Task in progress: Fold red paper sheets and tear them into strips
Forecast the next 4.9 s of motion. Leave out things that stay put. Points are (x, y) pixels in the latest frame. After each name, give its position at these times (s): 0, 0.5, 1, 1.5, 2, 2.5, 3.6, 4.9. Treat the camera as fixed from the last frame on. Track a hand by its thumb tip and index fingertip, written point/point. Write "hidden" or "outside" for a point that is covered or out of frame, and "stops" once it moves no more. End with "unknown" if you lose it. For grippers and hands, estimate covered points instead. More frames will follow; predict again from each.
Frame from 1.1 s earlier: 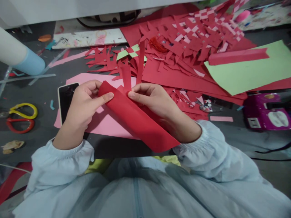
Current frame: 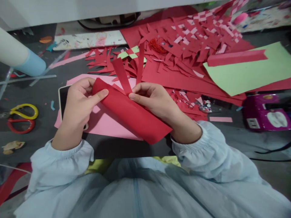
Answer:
red paper sheet: (131, 111) (131, 110) (129, 109) (128, 107) (126, 106) (124, 106) (126, 95) (118, 98)
red paper strip: (122, 75) (119, 74) (116, 75) (130, 63) (121, 70) (124, 81) (134, 63) (114, 86)
left hand: (111, 91)/(103, 88) (110, 90)/(103, 87) (106, 87)/(100, 85) (105, 87)/(99, 83) (104, 87)/(96, 82) (104, 84)/(94, 82) (115, 89)/(113, 112) (123, 108)/(119, 113)
right hand: (126, 97)/(131, 98) (127, 96)/(131, 99) (127, 97)/(131, 99) (129, 96)/(131, 97) (129, 94)/(135, 93) (130, 97)/(134, 96) (135, 82)/(138, 88) (119, 106)/(126, 105)

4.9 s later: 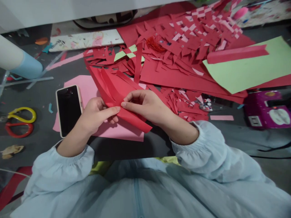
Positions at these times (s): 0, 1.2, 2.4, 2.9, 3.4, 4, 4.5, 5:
red paper sheet: (116, 100) (109, 92) (107, 87) (105, 85) (100, 79) (97, 77) (102, 81) (99, 77)
red paper strip: (111, 88) (116, 84) (114, 87) (114, 87) (112, 80) (112, 80) (113, 83) (112, 78)
red paper strip: (138, 62) (133, 58) (133, 58) (133, 60) (135, 59) (135, 56) (133, 56) (135, 53)
red paper strip: (128, 80) (127, 77) (124, 75) (125, 75) (123, 73) (122, 72) (124, 74) (122, 71)
left hand: (121, 110)/(117, 115) (118, 104)/(116, 109) (122, 109)/(120, 112) (126, 110)/(122, 112) (122, 106)/(120, 110) (120, 104)/(116, 108) (126, 110)/(123, 112) (124, 108)/(122, 110)
right hand: (117, 108)/(124, 106) (120, 104)/(126, 103) (122, 109)/(129, 110) (121, 108)/(127, 104) (122, 105)/(127, 103) (122, 105)/(129, 105) (118, 106)/(126, 105) (118, 102)/(127, 105)

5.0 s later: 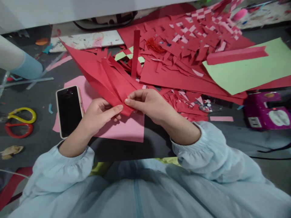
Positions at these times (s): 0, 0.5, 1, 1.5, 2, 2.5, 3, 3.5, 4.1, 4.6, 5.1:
red paper sheet: (99, 78) (94, 75) (90, 72) (95, 77) (91, 72) (93, 76) (97, 80) (98, 92) (96, 91) (112, 106) (99, 110)
red paper strip: (112, 79) (109, 79) (110, 76) (113, 80) (113, 77) (113, 80) (119, 76) (121, 76) (119, 81) hidden hidden
red paper strip: (135, 54) (135, 56) (136, 54) (135, 58) (135, 57) (133, 58) (131, 55) (132, 53) (135, 59) (136, 65) (141, 73)
left hand: (125, 109)/(123, 111) (124, 107)/(121, 111) (122, 104)/(120, 109) (126, 107)/(123, 110) (125, 106)/(122, 109) (124, 106)/(123, 109) (128, 109)/(122, 115) (130, 136)/(117, 140) (110, 118)/(109, 115) (108, 141)/(106, 142) unknown
right hand: (119, 103)/(127, 105) (121, 106)/(128, 105) (122, 100)/(129, 102) (120, 107)/(127, 104) (120, 103)/(127, 103) (120, 105)/(126, 107) (131, 85)/(137, 92) (134, 80)/(138, 87) (129, 83)/(135, 91) (124, 89)/(128, 98) unknown

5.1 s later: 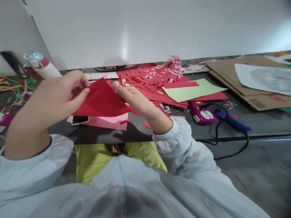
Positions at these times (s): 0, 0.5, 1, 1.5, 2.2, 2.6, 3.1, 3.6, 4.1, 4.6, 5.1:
red paper sheet: (101, 101) (102, 104) (102, 100) (126, 67) (161, 81) stops
red paper strip: hidden hidden hidden (127, 105) (127, 105) (120, 103) (117, 109) (113, 111) (112, 110) (110, 102) (115, 105)
left hand: (87, 90)/(86, 89) (99, 97)/(91, 98) (102, 81)/(93, 79) (109, 74)/(107, 55) (106, 104)/(104, 100) (106, 107)/(104, 109) (117, 104)/(115, 113) (112, 101)/(111, 104) (110, 101)/(109, 102) (107, 97)/(105, 98) (115, 106)/(113, 106)
right hand: (110, 83)/(121, 104) (116, 103)/(115, 108) (119, 113)/(130, 116) (141, 87)/(142, 91) (144, 91)/(142, 94) (127, 109)/(129, 107) (116, 106)/(115, 106) (117, 116)/(111, 114) (113, 114)/(112, 114) (115, 116)/(112, 116) (113, 106)/(117, 106)

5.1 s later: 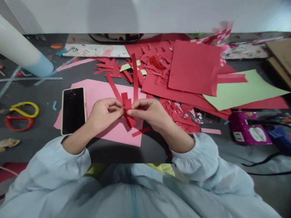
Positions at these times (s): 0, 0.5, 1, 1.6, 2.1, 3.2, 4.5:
red paper strip: (128, 111) (130, 112) (128, 116) (129, 119) (129, 119) (119, 108) (117, 109)
left hand: (126, 111)/(123, 111) (128, 114)/(128, 113) (129, 108)/(124, 109) (127, 109)/(124, 108) (127, 108)/(124, 106) (115, 95)/(111, 96) (110, 97)/(108, 98)
right hand: (125, 116)/(130, 113) (127, 111)/(135, 104) (124, 121)/(129, 109) (123, 116)/(126, 115) (123, 117)/(127, 115) (121, 124)/(125, 123) (123, 120)/(131, 126)

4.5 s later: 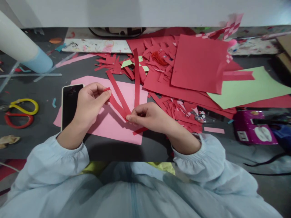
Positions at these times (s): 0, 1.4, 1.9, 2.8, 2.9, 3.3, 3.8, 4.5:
red paper strip: (117, 107) (115, 124) stops
red paper strip: (137, 76) (127, 94) (123, 109) (127, 117) (128, 118) (125, 116) (132, 103) (131, 98)
left hand: (111, 94)/(108, 95) (127, 94)/(126, 106) (126, 104)/(125, 106) (127, 110)/(127, 114) (130, 111)/(128, 115) (130, 116)/(129, 115) (130, 109)/(126, 114) (128, 105)/(123, 110)
right hand: (123, 118)/(132, 124) (134, 106)/(132, 112) (124, 134)/(124, 139) (127, 108)/(136, 102) (128, 107)/(136, 101) (130, 104)/(134, 104) (138, 97)/(141, 96) (143, 88)/(148, 92)

